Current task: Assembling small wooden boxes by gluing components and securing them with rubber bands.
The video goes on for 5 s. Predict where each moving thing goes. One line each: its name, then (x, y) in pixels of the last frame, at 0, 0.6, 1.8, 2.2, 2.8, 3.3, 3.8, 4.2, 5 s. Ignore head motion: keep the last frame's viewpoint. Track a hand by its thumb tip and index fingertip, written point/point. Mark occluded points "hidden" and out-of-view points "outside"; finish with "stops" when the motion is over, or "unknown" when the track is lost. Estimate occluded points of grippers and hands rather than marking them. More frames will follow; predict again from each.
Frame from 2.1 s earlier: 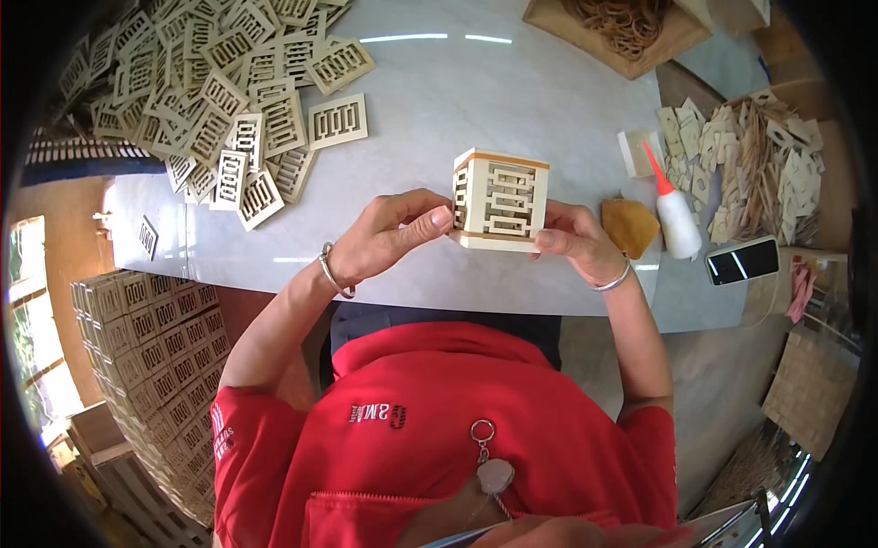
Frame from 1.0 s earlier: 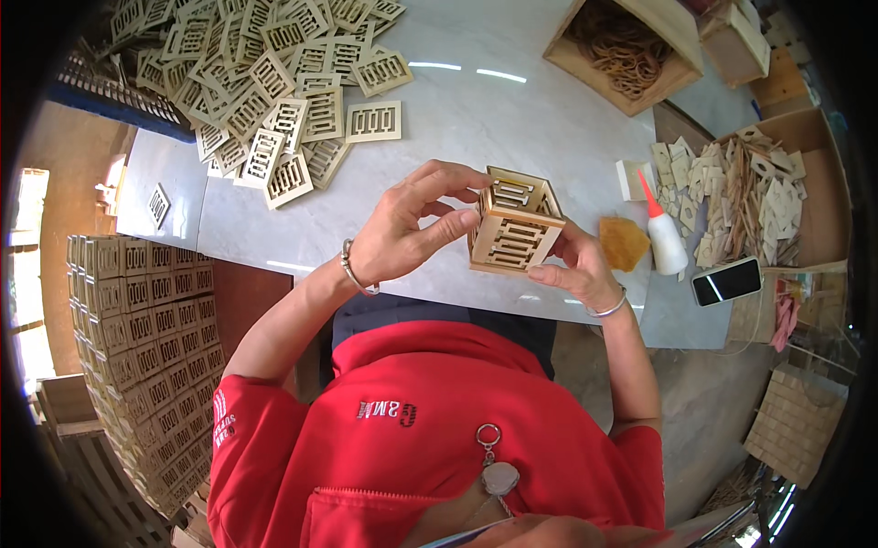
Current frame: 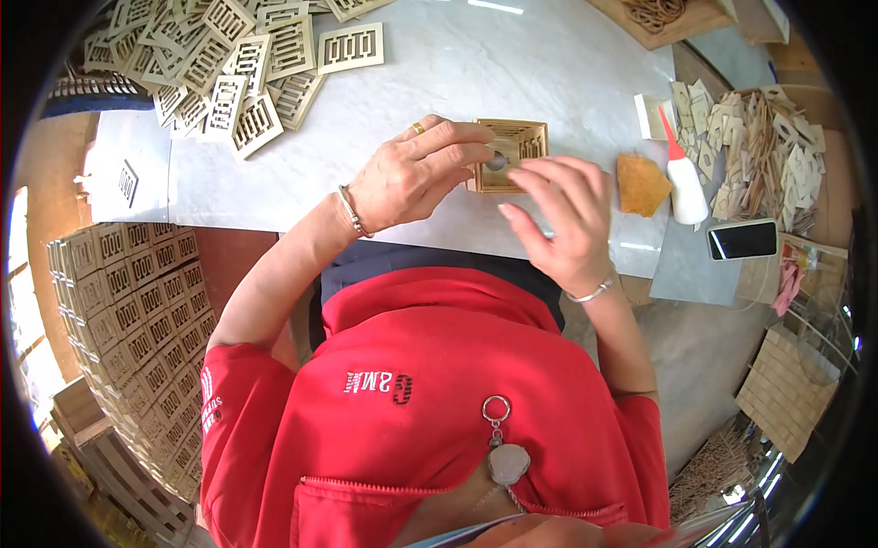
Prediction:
wooden lattice box with rubber bands: (509, 153) (511, 150) (507, 164) (502, 168) (499, 172) (477, 182) (464, 148) (403, 218) (232, 276)
left hand: (463, 173)/(489, 152) (463, 165)/(489, 153) (455, 188)/(472, 119) (432, 162)/(457, 143) (452, 213)/(454, 134) (438, 203)/(433, 167) (397, 151)/(416, 169) (359, 227)/(358, 195) (242, 287)/(235, 285)
right hand: (511, 203)/(522, 175) (488, 192)/(494, 186) (529, 197)/(545, 130) (539, 201)/(558, 166) (521, 222)/(552, 139) (515, 183)/(504, 161) (522, 123)/(485, 154) (434, 216)/(430, 166) (456, 210)/(449, 185)

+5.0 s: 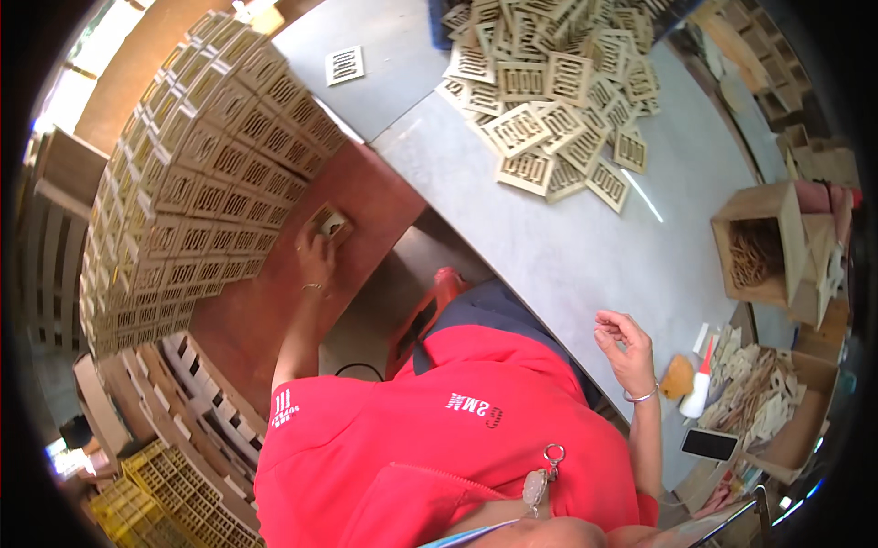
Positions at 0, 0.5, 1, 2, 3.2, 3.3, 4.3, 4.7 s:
white glue bottle with red nozzle: (697, 390) (697, 390) (697, 388) (731, 432) (732, 356) (733, 356) (734, 384) (731, 378)
wooden lattice panel: (517, 130) (517, 130) (497, 125) (614, 238) (676, 320) (676, 320) (691, 325) (694, 325)
left hand: (329, 241)/(325, 234) (418, 184)/(414, 166) (484, 155)/(481, 99) (593, 215)/(578, 215) (658, 305)/(647, 307) (657, 305)/(647, 308) (663, 296)/(657, 304) (662, 293)/(660, 302)
right hand: (596, 333)/(600, 315) (634, 348)/(638, 335) (691, 394)/(700, 395) (725, 444)/(743, 450) (741, 376)/(763, 349) (740, 377)/(765, 351) (741, 403)/(760, 378) (742, 397)/(754, 373)

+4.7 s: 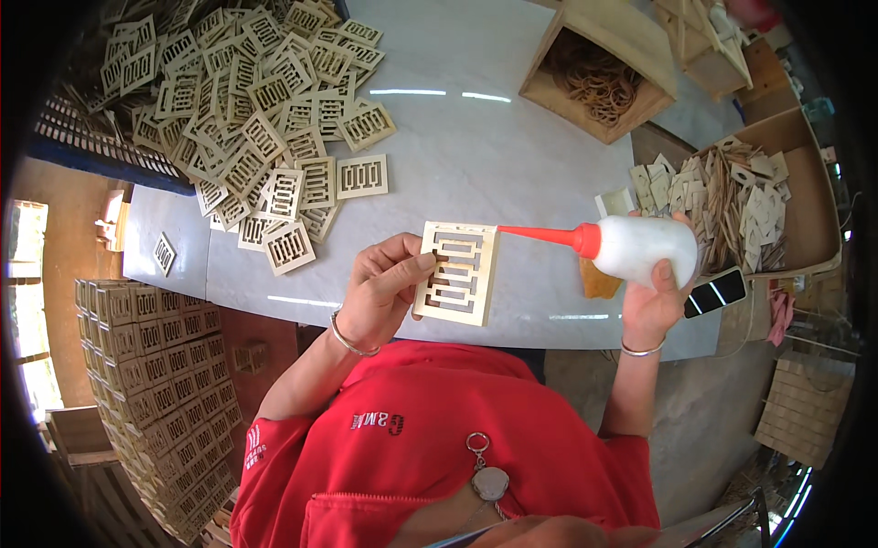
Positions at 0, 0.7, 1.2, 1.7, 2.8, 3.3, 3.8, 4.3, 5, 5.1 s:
white glue bottle with red nozzle: (635, 248) (623, 278) (609, 261) (623, 274) (625, 263) (670, 219) (633, 260) (580, 259) (629, 268) (631, 266)
wooden lattice panel: (456, 273) (439, 261) (435, 245) (416, 252) (429, 218) stops
wooden lattice panel: (362, 175) (362, 175) (362, 175) (362, 175) (362, 154) (427, 226) (488, 278) (452, 290) (452, 279) (455, 280)
left hand: (425, 254)/(433, 262) (412, 244)/(422, 255) (394, 232)/(402, 236) (397, 239)/(392, 242) (345, 155)/(343, 154) (404, 217)/(404, 218) (467, 264)/(466, 265) (433, 278)/(433, 278) (426, 266)/(430, 263) (425, 263)/(430, 262)
right hand: (664, 262)/(675, 210) (654, 297)/(665, 226) (646, 270)/(631, 229) (660, 277)/(627, 253) (663, 272)/(635, 237) (700, 240)/(685, 209) (659, 272)/(671, 221) (610, 272)/(633, 207) (651, 279)/(672, 230) (656, 273)/(669, 229)

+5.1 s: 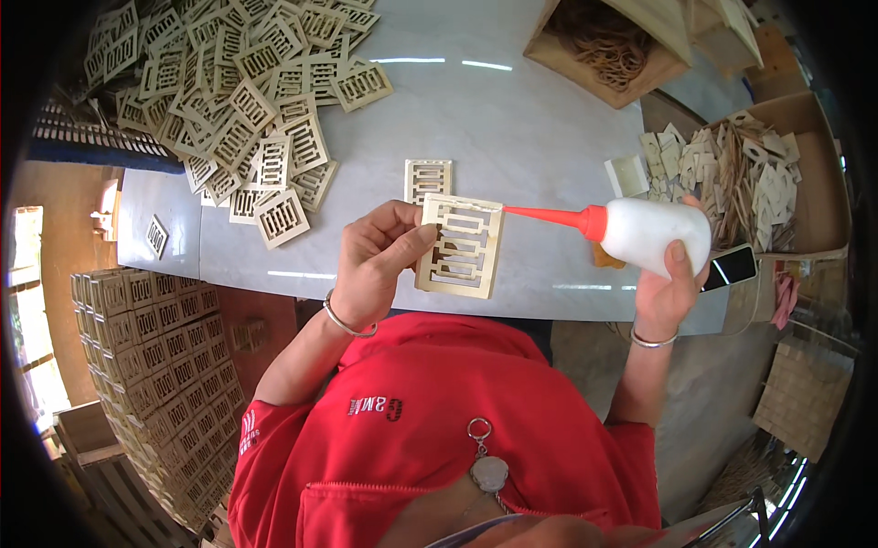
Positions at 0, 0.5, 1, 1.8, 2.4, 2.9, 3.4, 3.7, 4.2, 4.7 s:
white glue bottle with red nozzle: (648, 234) (641, 228) (630, 257) (635, 249) (617, 240) (617, 253) (620, 261) (589, 234) (548, 222) (549, 229)
wooden lattice panel: (460, 245) (459, 238) (438, 220) (413, 198) stops
wooden lattice panel: (281, 218) (281, 218) (281, 218) (284, 216) (288, 206) (415, 310) (367, 330) (364, 319) (384, 301) (388, 284)
right hand: (675, 243)/(686, 197) (677, 236)/(672, 190) (662, 267)/(659, 201) (672, 255)/(654, 216) (654, 248)/(637, 205) (653, 261)/(642, 215) (654, 265)/(643, 226) (614, 238)/(618, 207) (566, 217)/(579, 196) (567, 225)/(578, 201)

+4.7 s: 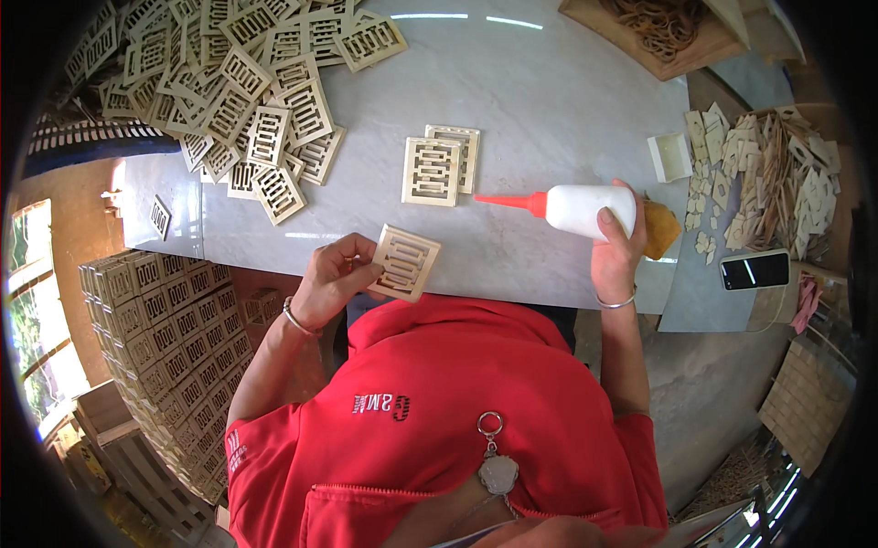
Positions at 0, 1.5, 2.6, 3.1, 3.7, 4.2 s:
white glue bottle with red nozzle: (584, 210) (668, 243) (650, 258) (649, 251) (655, 236) (662, 229)
wooden lattice panel: (403, 263) (476, 245) (470, 230) (409, 198) stops
wooden lattice panel: (279, 195) (279, 195) (279, 195) (279, 195) (283, 185) (233, 219)
left hand: (379, 268)/(384, 263) (441, 246)/(447, 242) (429, 229)/(440, 227) (390, 206)/(389, 204) (301, 192)/(267, 205) (244, 252)/(238, 246)
right hand: (605, 208)/(617, 180) (695, 259)/(713, 207) (683, 271)/(681, 202) (687, 264)/(665, 207) (692, 248)/(669, 200) (698, 242)/(672, 193)

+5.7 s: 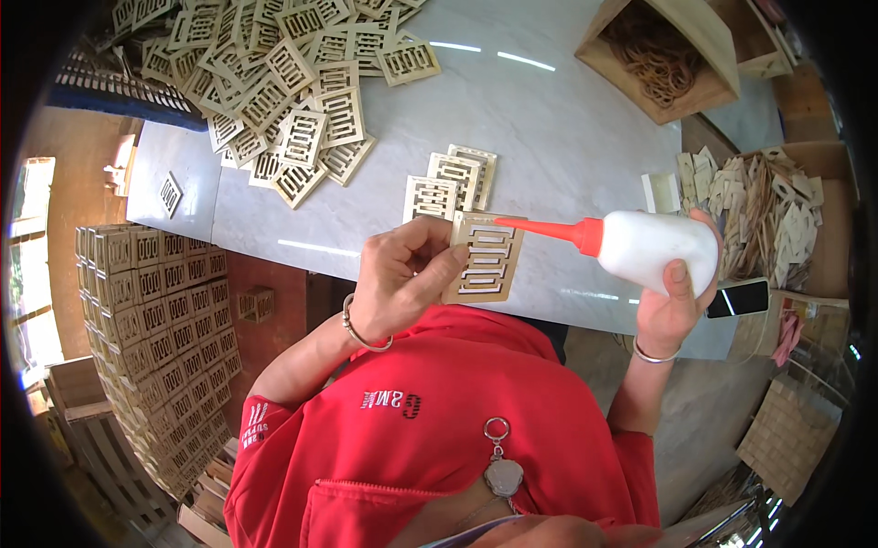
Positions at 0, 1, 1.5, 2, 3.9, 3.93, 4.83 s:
white glue bottle with red nozzle: (649, 248) (653, 251) (649, 279) (684, 277) (690, 247) stops
wooden lattice panel: (483, 258) (491, 257) (492, 244) (512, 256) (530, 252) stops
thin wooden base plate with center cutout: hidden hidden hidden hidden (627, 220) (617, 223) (578, 227)
left hand: (459, 251)/(456, 250) (453, 235)/(463, 237) (451, 224)/(462, 229) (482, 241)/(487, 244) (502, 258)/(505, 229) (505, 265)/(511, 237) (516, 275)/(520, 254)
right hand: (679, 263)/(691, 207) (689, 256)/(681, 214) (684, 289)/(677, 229) (716, 301)/(701, 274) (636, 241)/(635, 213) (627, 243)/(626, 215) (581, 246)/(592, 226)

